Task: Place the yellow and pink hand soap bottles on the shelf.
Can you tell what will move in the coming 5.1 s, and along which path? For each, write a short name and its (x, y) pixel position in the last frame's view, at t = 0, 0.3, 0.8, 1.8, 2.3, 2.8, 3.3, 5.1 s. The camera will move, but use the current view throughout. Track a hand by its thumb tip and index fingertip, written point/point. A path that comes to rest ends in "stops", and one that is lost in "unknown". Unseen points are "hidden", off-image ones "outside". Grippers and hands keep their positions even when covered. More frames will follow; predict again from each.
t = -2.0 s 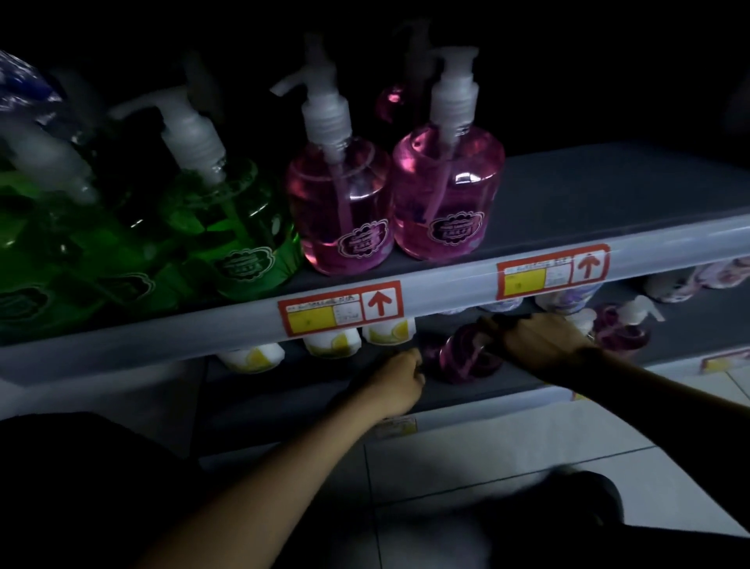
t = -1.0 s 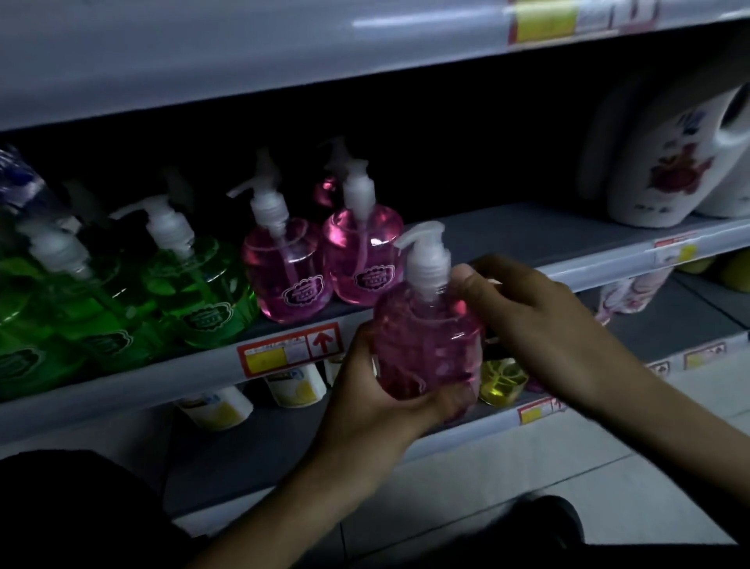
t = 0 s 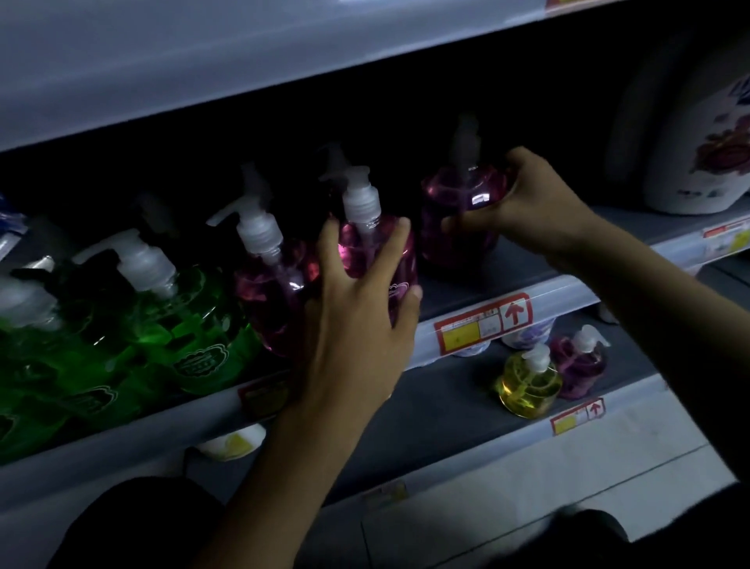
pink hand soap pump bottle: (461, 214) (432, 214) (424, 204) stops
pink hand soap pump bottle: (577, 365) (577, 365) (577, 365) (570, 373) (550, 455) (475, 380) (499, 295) (453, 245)
left hand: (416, 287)/(403, 214) (410, 286)/(398, 220) (411, 315)/(425, 257) (549, 431)/(554, 366) (584, 526)/(547, 402) (485, 434)/(488, 388) (516, 368)/(478, 275) (506, 397)/(499, 367)
right hand: (444, 226)/(460, 171) (424, 225)/(416, 201) (478, 208)/(483, 188) (575, 346)/(590, 338) (538, 388)/(558, 390) (487, 286)/(440, 257) (494, 345)/(473, 253) (517, 368)/(511, 333)

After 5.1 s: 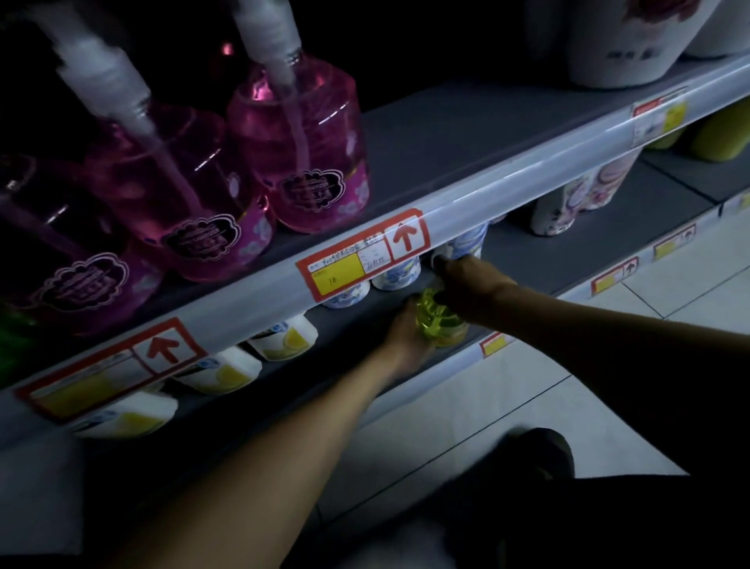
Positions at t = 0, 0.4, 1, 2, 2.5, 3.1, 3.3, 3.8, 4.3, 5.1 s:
yellow hand soap pump bottle: (441, 317) (418, 361) (428, 329) hidden hidden hidden hidden hidden hidden hidden
left hand: (428, 329)/(422, 299) (419, 405)/(414, 334) (457, 433)/(456, 354) unknown
right hand: (441, 297)/(434, 259) (407, 338)/(427, 309) (498, 370)/(409, 222) unknown

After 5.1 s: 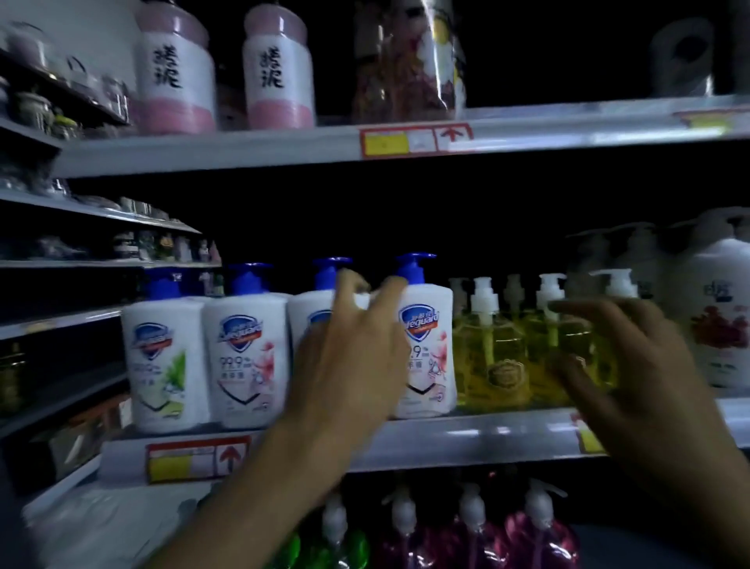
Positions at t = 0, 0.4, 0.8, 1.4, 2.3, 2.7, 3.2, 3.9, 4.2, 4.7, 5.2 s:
left hand: (401, 320)/(403, 274) (359, 342)/(357, 280) (358, 335)/(360, 273) (273, 338)/(273, 282) (196, 360)/(199, 292) (201, 349)/(204, 285) outside/(158, 557) outside/(211, 550) outside/(248, 559) outside/(354, 528) outside/(353, 542)
right hand: (541, 356)/(549, 303) (401, 354)/(392, 263) (395, 354)/(391, 268) (325, 358)/(308, 278) (244, 369)/(224, 288) (233, 377)/(222, 290) outside/(238, 550) outside/(227, 537) outside/(357, 550) outside/(377, 524) outside/(486, 524)

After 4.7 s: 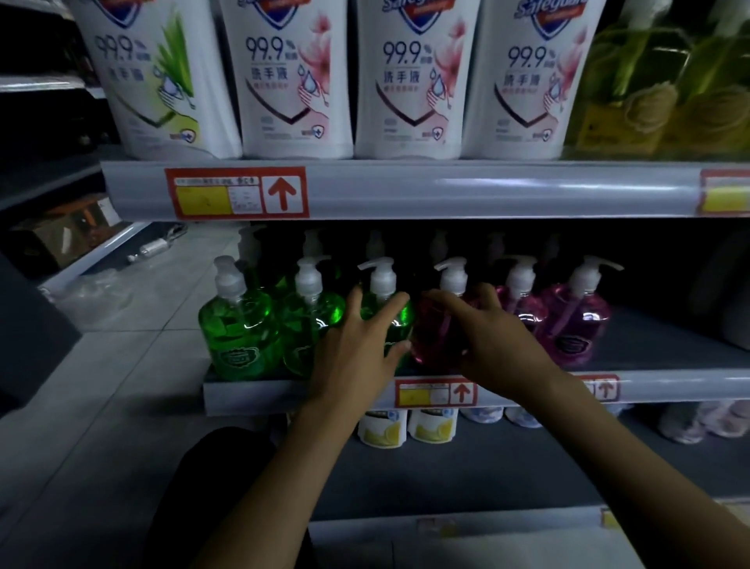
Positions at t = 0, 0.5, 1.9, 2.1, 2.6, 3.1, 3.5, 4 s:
left hand: (409, 339)/(404, 289) (407, 329)/(410, 296) (538, 342)/(547, 292) (538, 341)/(545, 293) (480, 239)/(486, 222) outside (470, 5)/outside (712, 51)/outside
right hand: (431, 355)/(426, 287) (561, 336)/(548, 286) (552, 351)/(560, 289) (557, 351)/(564, 294) (648, 260)/(648, 233) (494, 25)/outside (497, 16)/outside (703, 93)/(715, 15)

